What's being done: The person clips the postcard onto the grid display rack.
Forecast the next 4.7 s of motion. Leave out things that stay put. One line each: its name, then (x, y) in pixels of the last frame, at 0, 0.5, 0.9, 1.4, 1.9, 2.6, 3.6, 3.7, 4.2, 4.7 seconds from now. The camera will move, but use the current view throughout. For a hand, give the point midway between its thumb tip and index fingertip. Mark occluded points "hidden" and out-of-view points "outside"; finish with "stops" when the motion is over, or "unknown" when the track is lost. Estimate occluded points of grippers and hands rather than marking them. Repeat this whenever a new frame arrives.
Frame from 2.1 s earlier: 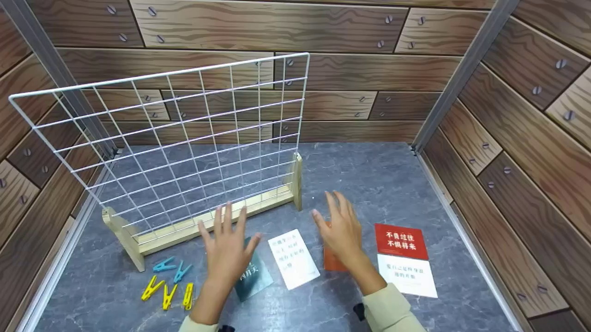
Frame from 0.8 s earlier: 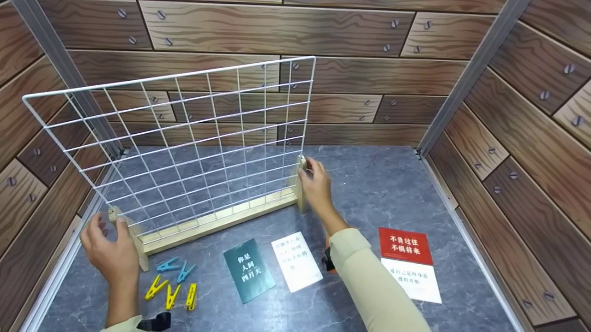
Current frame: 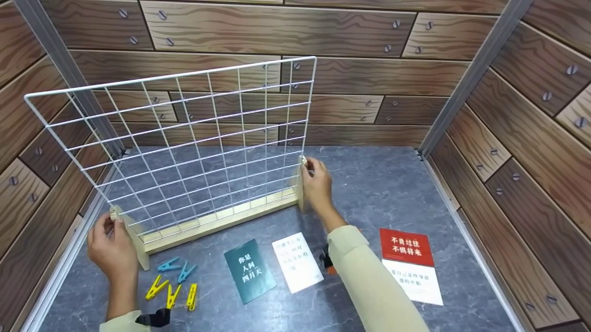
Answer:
white wire grid rack with wooden base: (200, 155) (215, 152) (235, 147) (263, 143) (283, 140) (299, 141) stops
left hand: (129, 219) (144, 209) (164, 196) (188, 183) (206, 177) (222, 175) (195, 227) (191, 236) (191, 265) (201, 270)
right hand: (312, 168) (324, 169) (340, 170) (359, 173) (375, 175) (389, 176) (315, 209) (300, 218) (267, 242) (258, 249)

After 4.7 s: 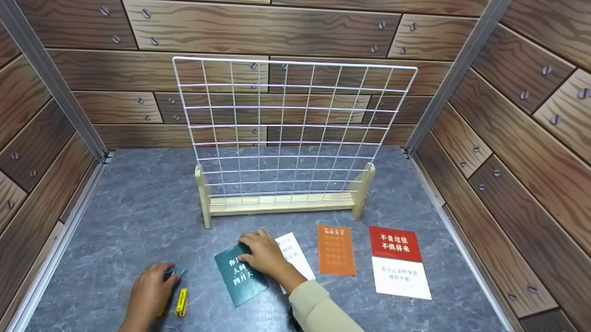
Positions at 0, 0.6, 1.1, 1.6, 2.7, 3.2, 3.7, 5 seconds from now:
dark green postcard: (241, 273) (240, 273) (240, 271) (237, 259) (236, 213) (235, 187) (235, 162) (223, 114)
blue clothespin: (176, 274) hidden hidden hidden (191, 225) (196, 196) (199, 150) (207, 81)
left hand: (190, 274) (198, 274) (197, 268) (199, 261) (206, 226) (211, 199) (213, 154) (219, 80)
right hand: (249, 250) (249, 249) (253, 248) (259, 236) (261, 201) (261, 173) (261, 146) (247, 96)

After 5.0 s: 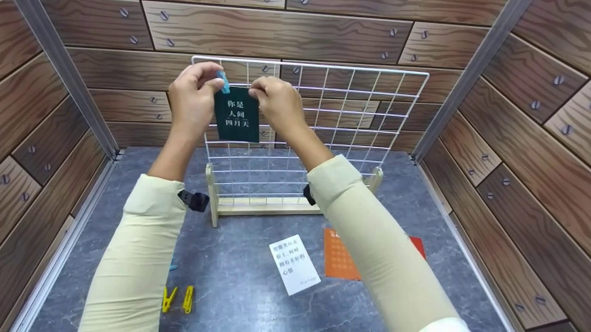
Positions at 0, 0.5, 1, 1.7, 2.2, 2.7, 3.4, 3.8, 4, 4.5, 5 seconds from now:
blue clothespin: (223, 82) (225, 77) (229, 75) stops
left hand: (234, 82) (236, 76) (241, 75) (244, 74) (245, 73) (243, 71) (235, 90) (222, 142) (213, 176) (187, 231) (171, 270)
right hand: (260, 98) (263, 93) (264, 93) (263, 93) (264, 92) (264, 93) (271, 96) (288, 124) (296, 153) (298, 215) (297, 242)

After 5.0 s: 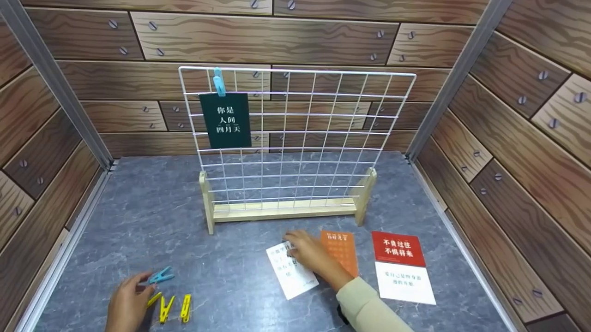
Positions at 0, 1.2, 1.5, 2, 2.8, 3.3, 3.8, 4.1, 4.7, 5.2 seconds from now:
white postcard: (292, 268) (292, 271) (289, 270) (290, 263) (290, 251) (291, 237) (291, 212) (293, 200) (297, 176) (296, 150)
yellow clothespin: (153, 300) (155, 297) (160, 295) (158, 298) (188, 246) (210, 235) (231, 208) (239, 193) (251, 172) (262, 150)
left hand: (168, 280) (175, 299) (176, 299) (175, 287) (202, 241) (226, 229) (247, 208) (254, 193) (265, 176) (275, 154)
right hand: (294, 246) (299, 248) (297, 247) (301, 238) (304, 227) (308, 215) (311, 195) (313, 183) (319, 160) (320, 136)

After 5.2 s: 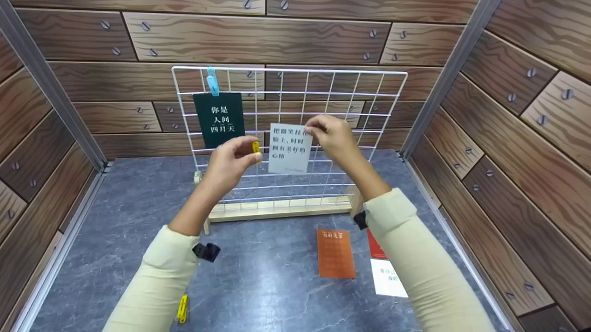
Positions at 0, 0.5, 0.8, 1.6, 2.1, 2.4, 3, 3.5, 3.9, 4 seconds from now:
white postcard: (290, 148) (294, 127) (295, 120) stops
yellow clothespin: (257, 149) (270, 120) (276, 107) (285, 86) (293, 81) stops
left hand: (270, 153) (284, 126) (289, 112) (297, 94) (305, 87) (305, 86) (308, 86) (310, 81) stops
right hand: (315, 135) (319, 114) (320, 106) (316, 98) stops

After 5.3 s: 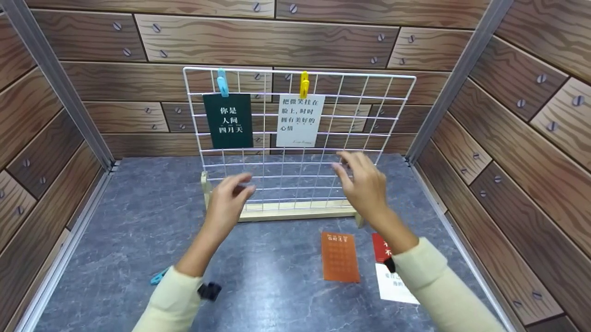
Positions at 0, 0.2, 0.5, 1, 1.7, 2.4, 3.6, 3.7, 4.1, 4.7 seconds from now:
orange postcard: (340, 257) (340, 257) (340, 257) (340, 257) (341, 257) (340, 262) (341, 246) (342, 244) (352, 236) (360, 213)
yellow clothespin: hidden hidden hidden (168, 308) (170, 301) (173, 300) (178, 287) (178, 286) (204, 254) (225, 228)
left hand: (264, 186) (252, 205) (229, 232) (187, 273) (186, 300) (193, 303) (196, 274) (200, 270) (222, 250) (240, 228)
right hand: (342, 165) (343, 183) (346, 210) (348, 235) (349, 241) (352, 245) (362, 230) (364, 228) (374, 218) (383, 199)

